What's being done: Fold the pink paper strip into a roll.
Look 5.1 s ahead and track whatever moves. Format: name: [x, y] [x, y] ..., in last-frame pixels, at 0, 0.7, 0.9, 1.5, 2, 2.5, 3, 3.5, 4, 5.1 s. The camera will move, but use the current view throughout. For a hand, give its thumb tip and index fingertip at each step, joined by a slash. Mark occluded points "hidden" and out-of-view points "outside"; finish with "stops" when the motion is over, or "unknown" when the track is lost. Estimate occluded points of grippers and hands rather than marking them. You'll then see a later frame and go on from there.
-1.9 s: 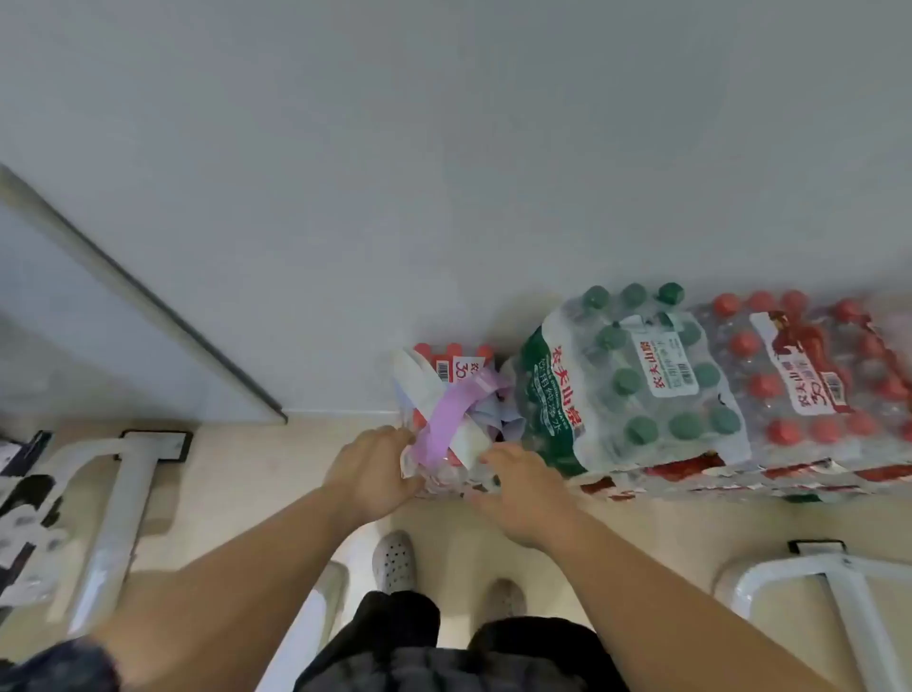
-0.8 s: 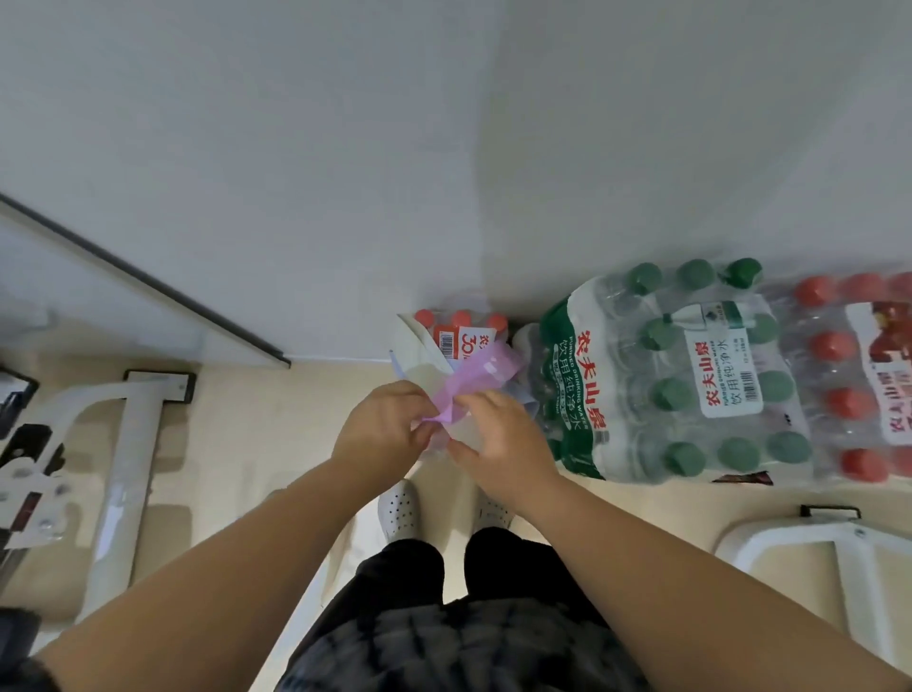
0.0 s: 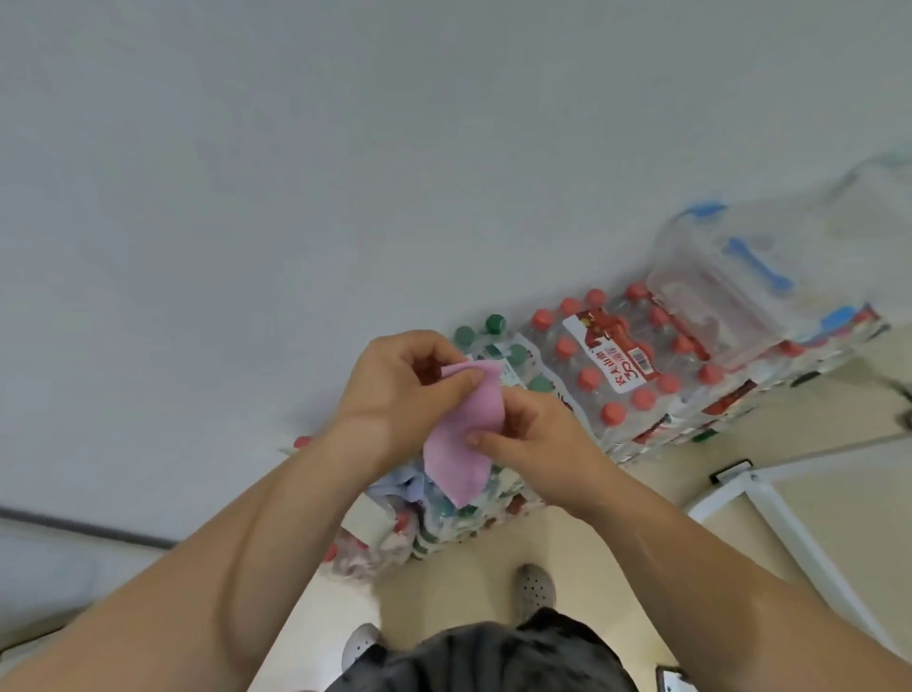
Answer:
pink strip: [463, 432] [638, 368] [626, 365] [612, 361] [616, 349] stops
cream strip: [366, 518] [366, 518] [366, 518] [366, 518] [366, 518] [366, 518] [317, 488] [317, 482] [361, 425] [577, 370]
left hand: [473, 375]/[467, 386] [613, 304]/[611, 313] [604, 288]/[597, 296] [621, 350]/[597, 345] [465, 408]/[452, 404] [302, 490]/[293, 481] [283, 469]/[274, 451] [294, 444]/[288, 457] [350, 386]/[345, 397] [552, 307]/[546, 313]
right hand: [470, 433]/[466, 419] [686, 387]/[689, 379] [671, 374]/[656, 357] [648, 380]/[639, 366] [507, 412]/[490, 388] [328, 483]/[331, 468] [318, 469]/[325, 472] [301, 452]/[301, 448] [370, 425]/[373, 427] [609, 383]/[590, 372]

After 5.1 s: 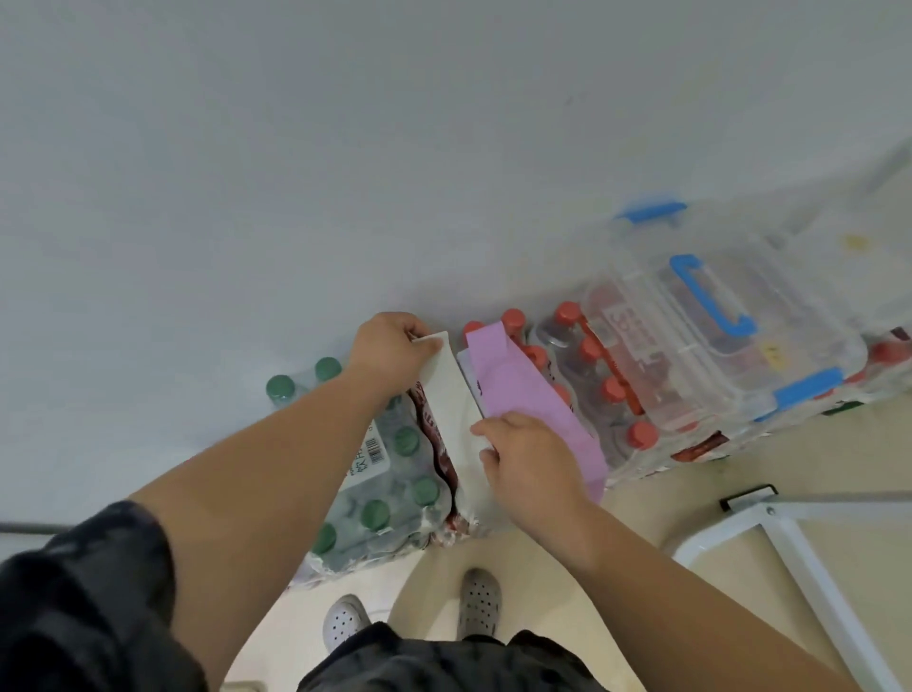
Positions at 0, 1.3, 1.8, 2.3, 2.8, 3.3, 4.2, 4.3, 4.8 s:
lavender-blue strip: [229, 512] [229, 512] [229, 512] [229, 512] [207, 517] [109, 527] [133, 611] [216, 627] [348, 521]
left hand: [436, 338]/[430, 345] [453, 427]/[439, 375] [175, 490]/[176, 472] [156, 543]/[161, 523] [179, 517]/[184, 513] [101, 527]/[75, 535] [149, 488]/[147, 505] [217, 486]/[213, 505] [327, 389]/[325, 399]
right hand: [487, 445]/[471, 427] [476, 462]/[480, 424] [200, 510]/[220, 477] [194, 537]/[216, 506] [200, 568]/[211, 509] [112, 519]/[134, 487] [201, 587]/[209, 592] [274, 591]/[270, 564] [375, 512]/[368, 481]

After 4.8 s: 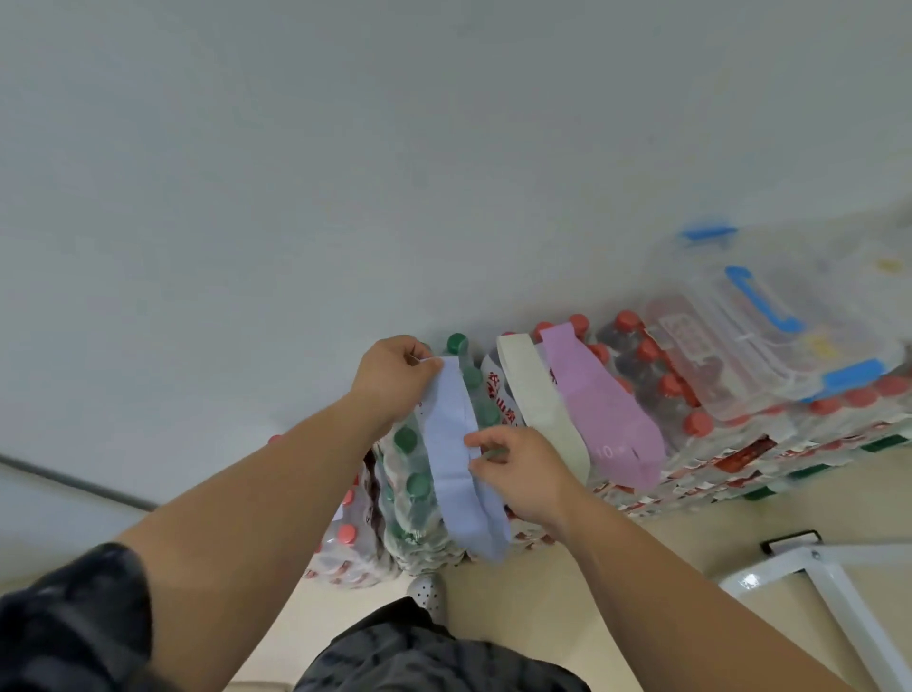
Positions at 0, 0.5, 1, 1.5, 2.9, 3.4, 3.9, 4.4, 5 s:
pink strip: [604, 407] [604, 407] [604, 407] [604, 407] [714, 419] [702, 497] [539, 681] [514, 658] [524, 659]
lavender-blue strip: [460, 457] [442, 406] [468, 411] [454, 457] stops
left hand: [434, 359]/[431, 368] [434, 357]/[423, 351] [444, 417]/[442, 388] [550, 378]/[535, 354] [689, 371]/[704, 360] [681, 446]/[715, 429] [548, 623]/[566, 610] [483, 623]/[503, 645] [509, 624]/[510, 598]
right hand: [474, 460]/[465, 437] [460, 440]/[462, 406] [491, 410]/[478, 389] [583, 344]/[570, 323] [721, 363]/[741, 351] [746, 443]/[746, 444] [578, 617]/[583, 617] [531, 621]/[546, 598] [537, 594]/[536, 599]

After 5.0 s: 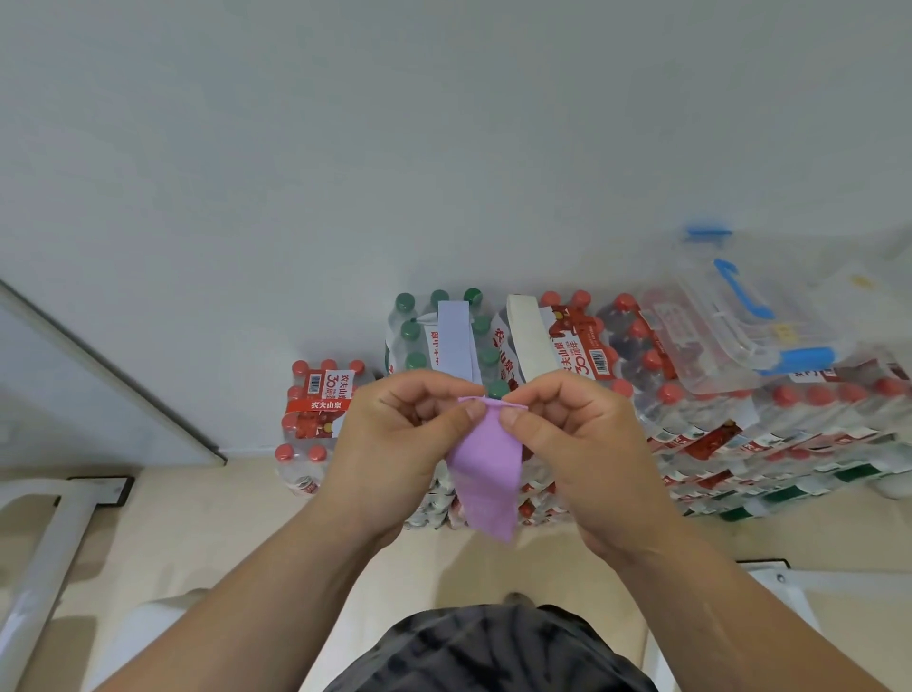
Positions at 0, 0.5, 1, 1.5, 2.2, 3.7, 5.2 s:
pink strip: [487, 462] [474, 464] [487, 459] [487, 466] [478, 459] [495, 469] [505, 447]
left hand: [482, 407]/[486, 396] [473, 403]/[477, 392] [480, 420]/[488, 411] [476, 421]/[490, 405] [474, 398]/[489, 384] [494, 420]/[509, 411] [506, 410]/[509, 393]
right hand: [505, 413]/[503, 405] [500, 409]/[496, 396] [508, 423]/[501, 412] [505, 411]/[500, 383] [496, 399]/[496, 387] [518, 421]/[517, 410] [523, 410]/[527, 397]

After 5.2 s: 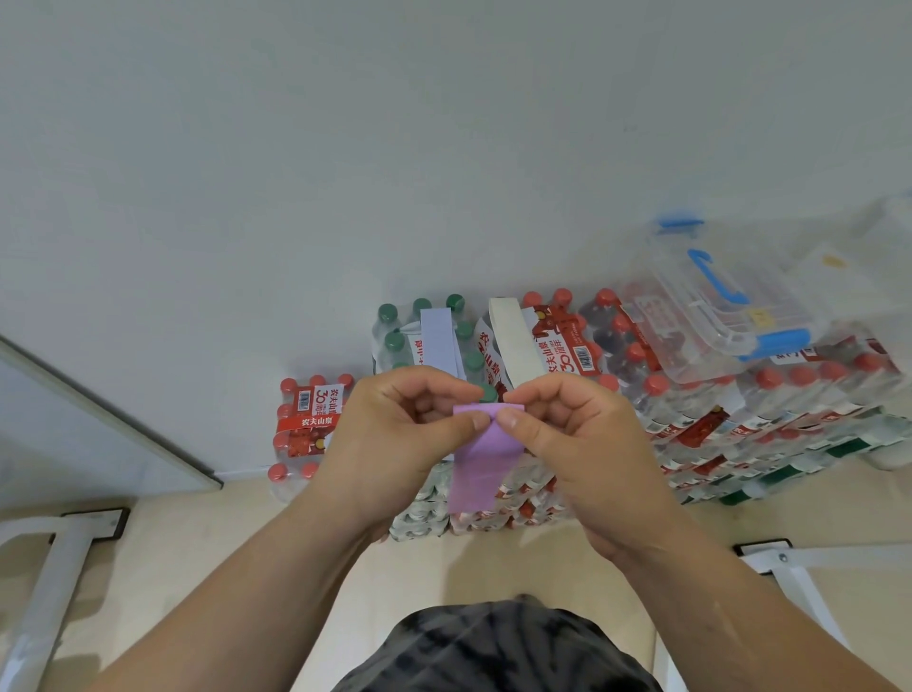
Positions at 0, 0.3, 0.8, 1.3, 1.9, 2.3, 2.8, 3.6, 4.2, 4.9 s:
pink strip: [484, 454] [486, 461] [485, 459] [489, 452] [491, 449] [490, 440] [490, 435] [498, 433] [490, 437] [498, 435]
left hand: [484, 417]/[484, 400] [483, 412]/[487, 395] [490, 414]/[490, 399] [493, 407]/[491, 375] [490, 401]/[487, 386] [485, 405]/[486, 379] [478, 402]/[484, 378] [475, 398]/[486, 386] [481, 400]/[489, 374] [489, 397]/[500, 370]
right hand: [501, 415]/[503, 402] [503, 410]/[505, 394] [503, 412]/[505, 401] [503, 406]/[509, 395] [510, 400]/[507, 386] [503, 394]/[509, 385] [501, 397]/[505, 381] [510, 403]/[515, 385] [508, 403]/[511, 387] [521, 400]/[521, 389]

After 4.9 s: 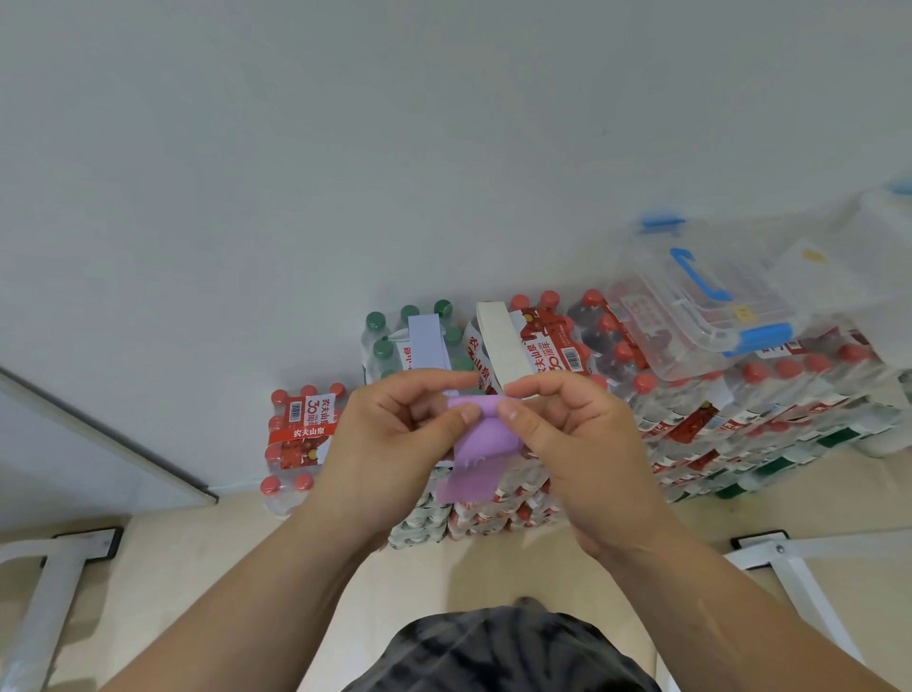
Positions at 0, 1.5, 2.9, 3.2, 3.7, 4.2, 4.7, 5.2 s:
pink strip: [482, 442] [663, 370] [679, 374] [680, 382] [689, 362] [703, 355] [690, 355] [686, 337]
left hand: [472, 404]/[482, 377] [656, 356]/[644, 300] [650, 382]/[672, 339] [655, 379]/[681, 336] [666, 341]/[674, 323] [686, 319]/[694, 301] [669, 323]/[679, 306] [663, 307]/[680, 299]
right hand: [505, 406]/[504, 395] [665, 334]/[647, 306] [671, 338]/[654, 291] [651, 349]/[647, 339] [683, 325]/[678, 316] [712, 318]/[685, 304] [691, 317]/[696, 298] [684, 324]/[703, 291]

